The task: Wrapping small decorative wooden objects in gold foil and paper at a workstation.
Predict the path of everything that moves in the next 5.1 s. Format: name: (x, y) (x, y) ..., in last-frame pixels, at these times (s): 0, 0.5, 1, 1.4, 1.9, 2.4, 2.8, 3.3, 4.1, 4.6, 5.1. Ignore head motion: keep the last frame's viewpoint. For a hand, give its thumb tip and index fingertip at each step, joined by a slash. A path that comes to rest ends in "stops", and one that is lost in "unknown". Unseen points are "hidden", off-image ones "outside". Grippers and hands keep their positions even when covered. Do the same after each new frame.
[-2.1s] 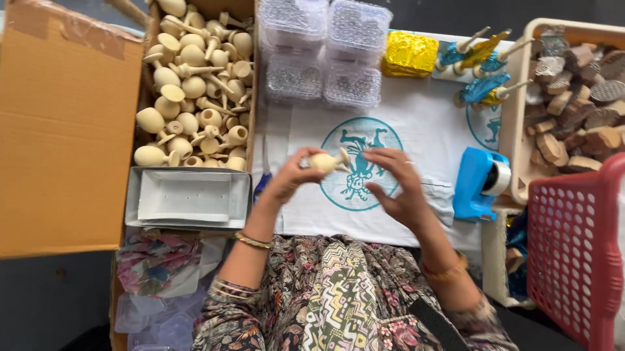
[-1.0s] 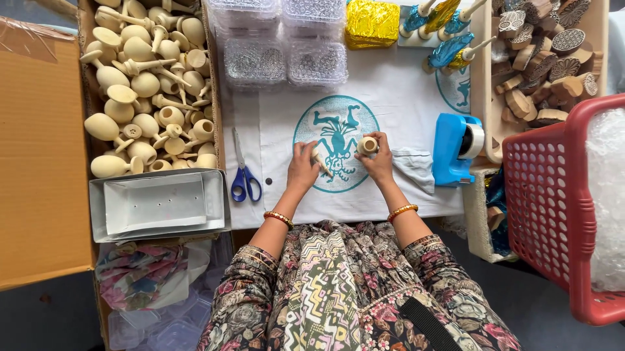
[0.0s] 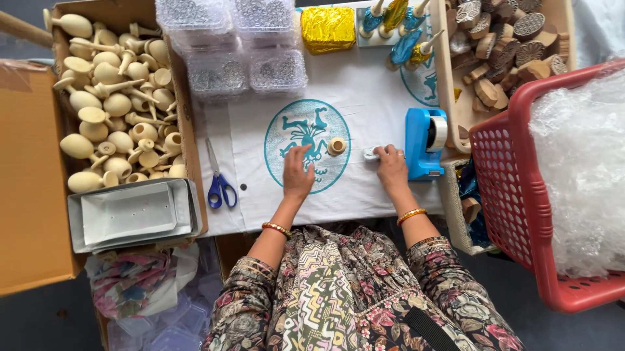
egg-shaped wooden pot: (337, 146) (345, 154) (336, 167) (332, 161) (331, 158) (314, 157) (323, 152) (334, 145) (331, 144) (332, 147) (329, 150)
small pale grey cloth: (377, 156) (371, 171) (366, 188) (356, 183) (345, 177) (364, 157) (333, 152) (342, 154) (340, 146) (341, 149) (338, 144)
left hand: (313, 166)/(308, 145) (352, 163)/(346, 143) (347, 177)/(338, 162) (338, 167)/(333, 152) (329, 163)/(328, 151) (331, 161)/(330, 153) (333, 147)/(318, 137) (336, 140)/(330, 134) (320, 139)/(324, 131) (336, 144)/(329, 136) (340, 146)/(329, 135)
right hand: (381, 160)/(374, 151) (369, 161)/(366, 151) (354, 169)/(346, 163) (350, 165)/(341, 158) (345, 166)/(338, 161) (362, 155)/(355, 145) (340, 144)/(330, 129) (353, 133)/(338, 123) (350, 128)/(332, 120) (352, 129)/(333, 123) (348, 136)/(332, 125)

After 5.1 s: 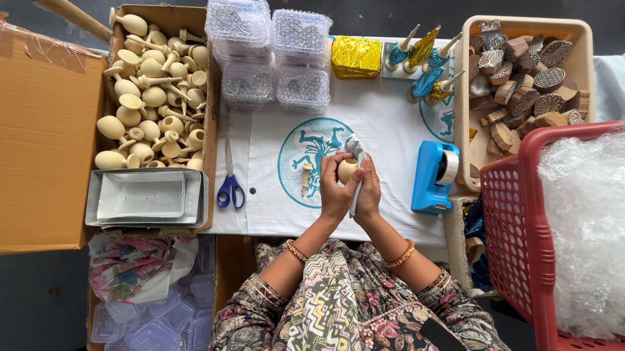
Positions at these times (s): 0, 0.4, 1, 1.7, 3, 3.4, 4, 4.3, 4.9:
egg-shaped wooden pot: (348, 171) (345, 168) (346, 168) (353, 175) (333, 154) stops
thin wooden stopper stick: (307, 175) (307, 175) (307, 175) (307, 175) hidden (313, 166) (331, 189) (336, 182) (351, 173)
small pale grey cloth: (356, 166) (353, 171) (357, 169) (362, 169) (388, 173) (388, 173) (383, 171) (348, 204) (353, 181)
left hand: (358, 167)/(350, 156) (342, 162)/(345, 154) (346, 165)/(351, 154) (348, 166)/(354, 161) (314, 171)/(311, 143) (322, 174)/(308, 159) (338, 193)/(336, 181) (347, 190)/(342, 181) (352, 179)/(357, 165)

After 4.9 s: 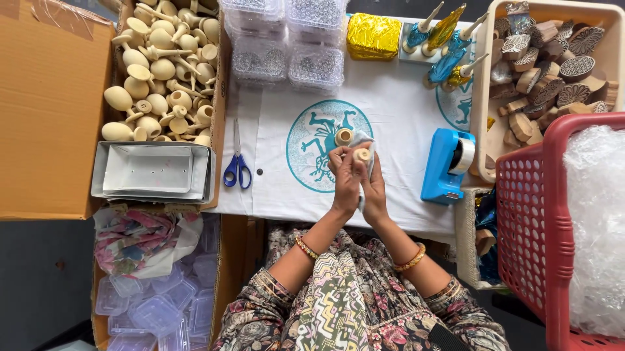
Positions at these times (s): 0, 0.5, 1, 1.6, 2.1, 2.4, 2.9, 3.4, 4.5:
thin wooden stopper stick: (362, 156) (356, 164) (347, 169) (354, 171) (352, 172) (334, 170) (336, 160) (320, 158) (315, 125)
small pale grey cloth: (364, 164) (367, 183) (360, 184) (366, 188) (366, 192) (363, 185) (371, 160) (341, 161) (386, 150)
left hand: (364, 162)/(369, 149) (364, 165)/(358, 154) (362, 168)/(343, 168) (362, 175)/(353, 167) (359, 172)/(353, 169) (323, 157)/(323, 164) (327, 166)/(326, 167) (333, 165)/(326, 157) (313, 132)/(316, 126)
right hand: (363, 166)/(364, 147) (361, 176)/(365, 157) (354, 180)/(358, 169) (360, 184)/(365, 175) (358, 183)/(360, 174) (361, 183)/(360, 171) (369, 159)/(370, 148) (345, 167)/(340, 160) (371, 171)/(388, 142)

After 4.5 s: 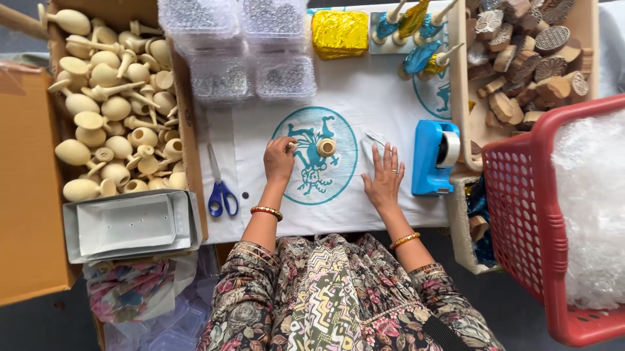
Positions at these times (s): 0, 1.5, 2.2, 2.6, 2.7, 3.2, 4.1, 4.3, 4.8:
gold foil sheet with silver back: hidden (487, 196) (491, 206) (494, 212) (496, 216) (470, 210) (341, 184) (342, 180) (336, 187)
left hand: (294, 148)/(295, 142) (334, 204)/(329, 189) (345, 209)/(346, 199) (428, 218)/(430, 214) (452, 219)/(451, 216) (448, 223)/(441, 218) (307, 202)/(313, 191) (319, 200)/(318, 189) (328, 208)/(313, 188)
right hand: (361, 177)/(374, 146) (455, 224)/(485, 209) (448, 215)/(487, 199) (460, 241)/(488, 221) (453, 250)/(483, 228) (467, 224)/(485, 212) (364, 198)/(364, 194) (344, 218)/(340, 195) (355, 208)/(355, 205)

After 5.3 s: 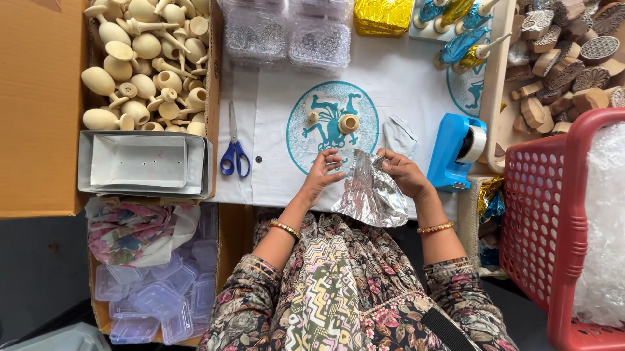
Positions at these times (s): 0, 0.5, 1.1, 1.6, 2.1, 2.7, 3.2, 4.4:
egg-shaped wooden pot: (349, 124) (349, 124) (355, 121) (339, 158) (340, 166) (342, 171) hidden hidden
gold foil sheet with silver back: (371, 192) (340, 167) (330, 157) (334, 152) (335, 154) (348, 151) (341, 152) (339, 150)
left hand: (346, 175)/(338, 156) (312, 169)/(299, 152) (304, 165)/(289, 153) (311, 167)/(298, 156) (311, 168)/(298, 158) (337, 180)/(318, 159) (330, 178)/(342, 167) (351, 177)/(363, 171)
right hand: (380, 163)/(376, 156) (370, 136)/(371, 130) (350, 128)/(358, 106) (332, 167)/(343, 150) (334, 178)/(346, 158) (343, 183)/(354, 169) (354, 182)/(359, 165) (363, 165)/(364, 165)

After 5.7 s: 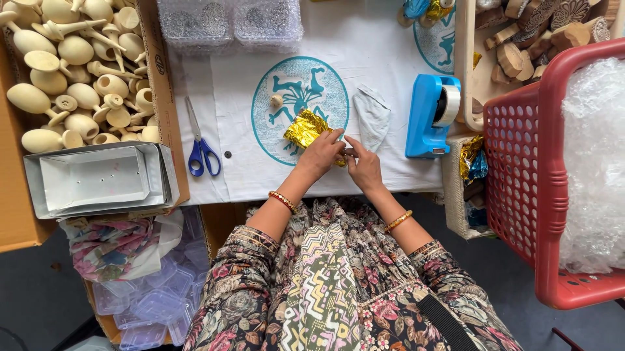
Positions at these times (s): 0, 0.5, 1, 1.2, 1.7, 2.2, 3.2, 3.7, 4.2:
gold foil sheet with silver back: (311, 133) (311, 130) (307, 130) (306, 131) (305, 132) (307, 135) (309, 142) (328, 150) (329, 151)
left hand: (337, 155)/(342, 144) (339, 157)/(346, 135) (337, 156)/(338, 150) (338, 158)/(341, 144) (338, 160)/(341, 142) (339, 159)/(341, 137) (337, 158)/(334, 143) (311, 150)/(319, 141) (318, 147)/(315, 141)
right hand: (348, 156)/(345, 136) (345, 149)/(344, 141) (345, 154)/(342, 151) (345, 154)/(343, 148) (348, 153)/(343, 150) (343, 148)/(344, 143) (336, 159)/(341, 149) stops

